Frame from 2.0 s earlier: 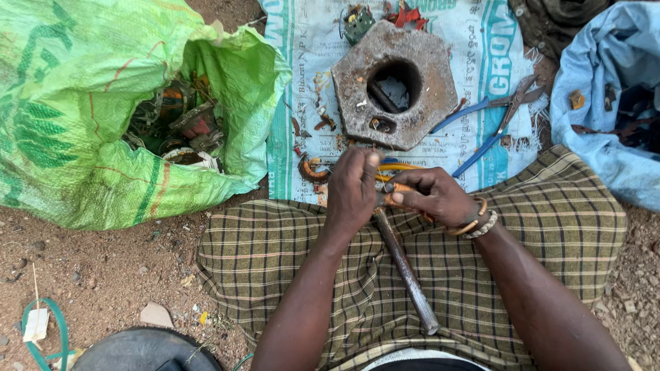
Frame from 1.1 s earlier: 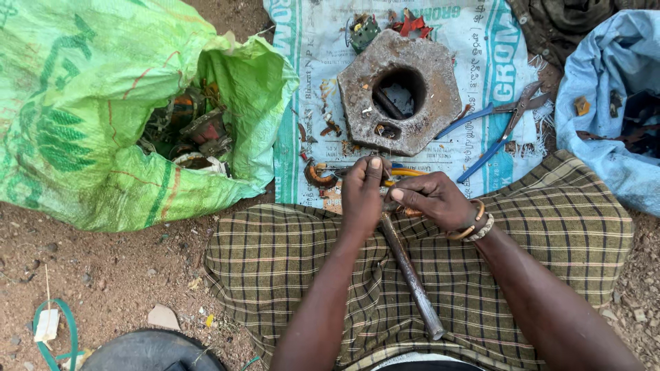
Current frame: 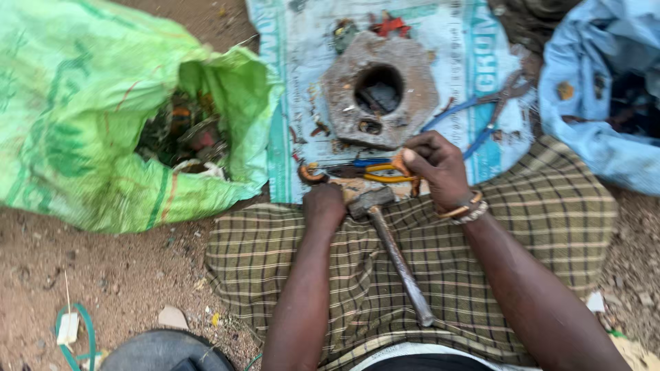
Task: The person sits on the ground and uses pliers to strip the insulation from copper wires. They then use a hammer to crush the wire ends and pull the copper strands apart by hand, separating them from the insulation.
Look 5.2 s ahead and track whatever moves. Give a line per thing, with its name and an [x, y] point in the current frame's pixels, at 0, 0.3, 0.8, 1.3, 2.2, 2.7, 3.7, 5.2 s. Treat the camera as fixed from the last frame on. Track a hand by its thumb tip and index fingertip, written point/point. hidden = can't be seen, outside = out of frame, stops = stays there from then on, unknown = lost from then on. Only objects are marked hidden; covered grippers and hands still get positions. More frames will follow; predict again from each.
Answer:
copper wire bundle with orange insulation: [404, 166] [413, 159] [392, 166] [383, 168] [375, 161] [341, 156] [308, 154] [310, 148]
left hand: [336, 198]/[336, 197] [383, 112]/[363, 105] [352, 152]/[356, 148] [370, 157]/[366, 158] [368, 153]/[366, 148] [332, 149]/[334, 144] [294, 146]/[300, 141] [297, 142]/[304, 138]
right hand: [409, 155]/[410, 150] [417, 146]/[419, 144] [399, 166]/[396, 153] [396, 169]/[395, 161] [388, 180]/[387, 164] [415, 134]/[414, 130] [416, 157]/[417, 152] [471, 110]/[470, 104]

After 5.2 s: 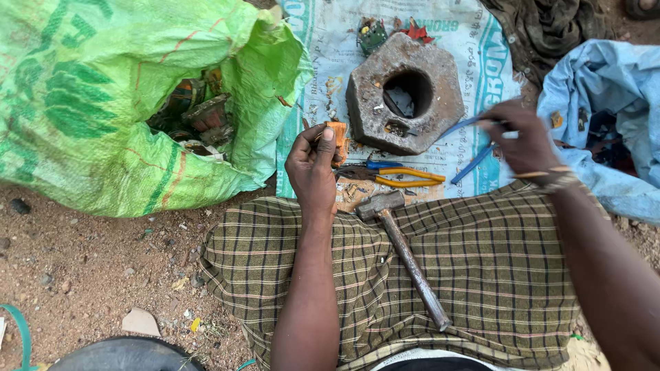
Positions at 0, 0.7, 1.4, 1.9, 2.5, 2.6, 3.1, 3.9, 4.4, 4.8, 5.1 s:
copper wire bundle with orange insulation: [336, 141] [355, 150] [400, 170] [397, 186] [386, 169] [392, 173] [389, 182] [373, 179] [352, 175] [372, 173] [342, 176]
left hand: [327, 133]/[329, 130] [353, 141]/[351, 134] [392, 164]/[394, 164] [402, 169]/[396, 156] [413, 174]/[403, 167] [410, 179]/[401, 173] [403, 167]/[396, 168] [401, 169]/[398, 165] [372, 153]/[366, 159] [398, 168]/[391, 166] [360, 152]/[356, 156]
right hand: [483, 127]/[481, 122] [486, 135]/[472, 123] [405, 175]/[405, 166] [410, 194]/[407, 181] [411, 192]/[413, 181] [412, 193]/[413, 181] [406, 191]/[408, 183] [401, 185]/[405, 166] [389, 196]/[391, 194] [397, 187]/[403, 194] [390, 205]/[385, 208]

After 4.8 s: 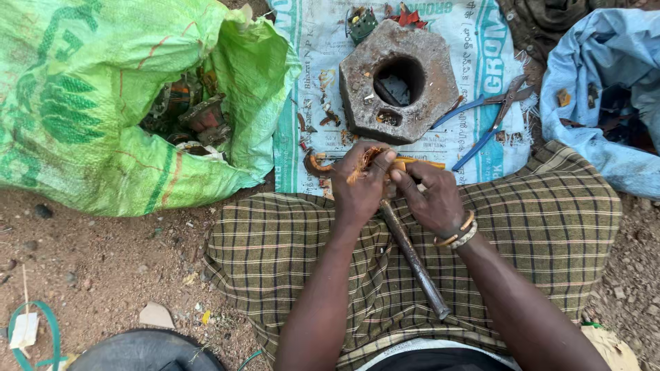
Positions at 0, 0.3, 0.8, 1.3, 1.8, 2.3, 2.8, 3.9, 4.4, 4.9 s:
copper wire bundle with orange insulation: [368, 162] [339, 167] [367, 164] [376, 181] [376, 169] [375, 167] [372, 177] [377, 175] [383, 179] [361, 174]
left hand: [392, 155]/[387, 153] [354, 141]/[353, 146] [394, 156]/[390, 145] [403, 169]/[401, 166] [398, 160]/[399, 160] [404, 173]/[401, 163] [399, 180]/[396, 175] [382, 155]/[381, 158] [391, 156]/[385, 159] [375, 150]/[370, 145]
right hand: [395, 174]/[403, 182] [387, 193]/[384, 196] [404, 173]/[407, 161] [400, 180]/[409, 169] [400, 176]/[411, 167] [396, 192]/[412, 171] [391, 199]/[405, 169] [398, 182]/[405, 171] [403, 177]/[402, 170] [398, 179]/[393, 169]

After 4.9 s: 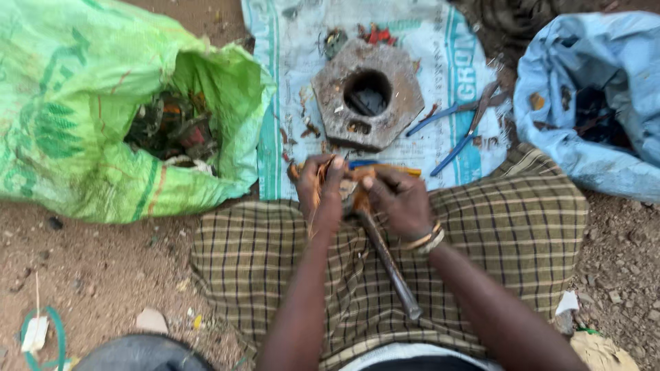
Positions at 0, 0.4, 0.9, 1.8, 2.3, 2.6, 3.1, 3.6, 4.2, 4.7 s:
copper wire bundle with orange insulation: [332, 180] [358, 188] [364, 191] [358, 203] [353, 202] [355, 198] [350, 202] [356, 174] [342, 135] [339, 141]
metal-handled hammer: [384, 255] [384, 255] [384, 255] [384, 255] [384, 255] [384, 255] [384, 255] [384, 255] [391, 260] [396, 236]
left hand: [341, 158]/[338, 153] [357, 177]/[355, 158] [364, 175]/[364, 169] [367, 179]/[370, 172] [357, 170]/[362, 167] [355, 168]/[357, 164] [364, 172]/[358, 156] [367, 177]/[362, 160] [344, 147]/[334, 132] [341, 150]/[332, 137]
right hand: [369, 183]/[366, 175] [374, 184]/[375, 173] [373, 186]/[376, 175] [369, 192]/[381, 177] [370, 193]/[376, 182] [367, 189]/[372, 184] [367, 170]/[367, 162] [373, 163]/[375, 148] [380, 250]/[390, 227] [398, 233]/[397, 189]

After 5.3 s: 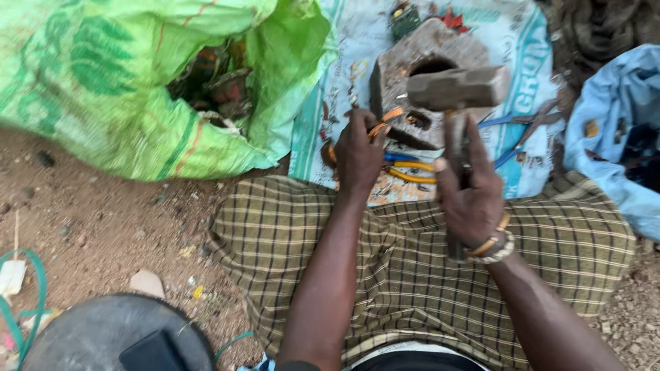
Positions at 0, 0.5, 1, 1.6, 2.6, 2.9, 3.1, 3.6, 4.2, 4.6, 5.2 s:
copper wire bundle with orange insulation: [382, 126] [397, 157] [405, 191] [411, 199] [416, 209] [426, 214] [412, 211] [413, 199] [416, 189] [413, 176] [412, 187]
metal-handled hammer: [456, 155] [466, 206] stops
left hand: [384, 133]/[370, 123] [404, 143]/[406, 132] [426, 172]/[428, 154] [424, 163]/[428, 161] [422, 158]/[411, 161] [427, 168]/[426, 163] [425, 164]/[422, 161] [421, 156]/[417, 154] [429, 172]/[430, 163] [430, 172]/[427, 159] [427, 171]/[421, 158]
right hand: [437, 164]/[468, 119] [453, 192]/[475, 157] [435, 170]/[439, 161] [439, 173]/[443, 164] [431, 178]/[431, 166] [423, 179]/[421, 182] [425, 182]/[426, 176] [427, 180]/[429, 170] [437, 176]/[440, 164] [438, 174]/[443, 164] [446, 168]/[450, 157]

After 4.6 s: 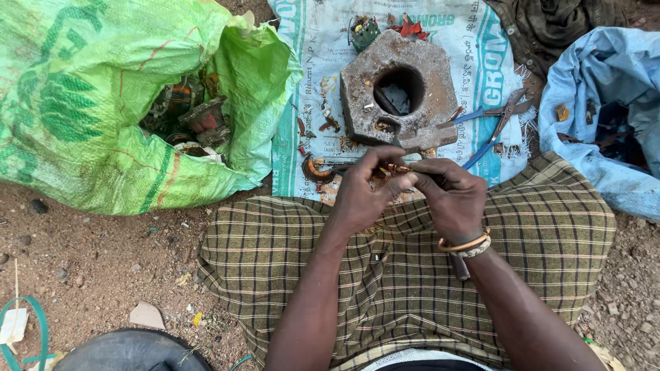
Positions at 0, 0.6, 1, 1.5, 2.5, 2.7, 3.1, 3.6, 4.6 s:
copper wire bundle with orange insulation: [388, 180] [390, 190] [387, 193] [384, 199] [384, 210] [384, 213] [386, 219] [398, 210] [408, 191]
left hand: [403, 174]/[399, 161] [401, 174]/[395, 161] [400, 171]/[395, 162] [404, 179]/[398, 162] [406, 180]/[406, 171] [404, 177]/[409, 176] [404, 174]/[405, 170] [404, 166]/[404, 166] [414, 167]/[411, 163]
right hand: [412, 175]/[416, 164] [420, 168]/[423, 156] [416, 166]/[417, 157] [415, 167]/[412, 148] [418, 174]/[421, 173] [417, 177]/[419, 175] [421, 181]/[418, 176] [419, 164]/[425, 161] [428, 179]/[425, 167]

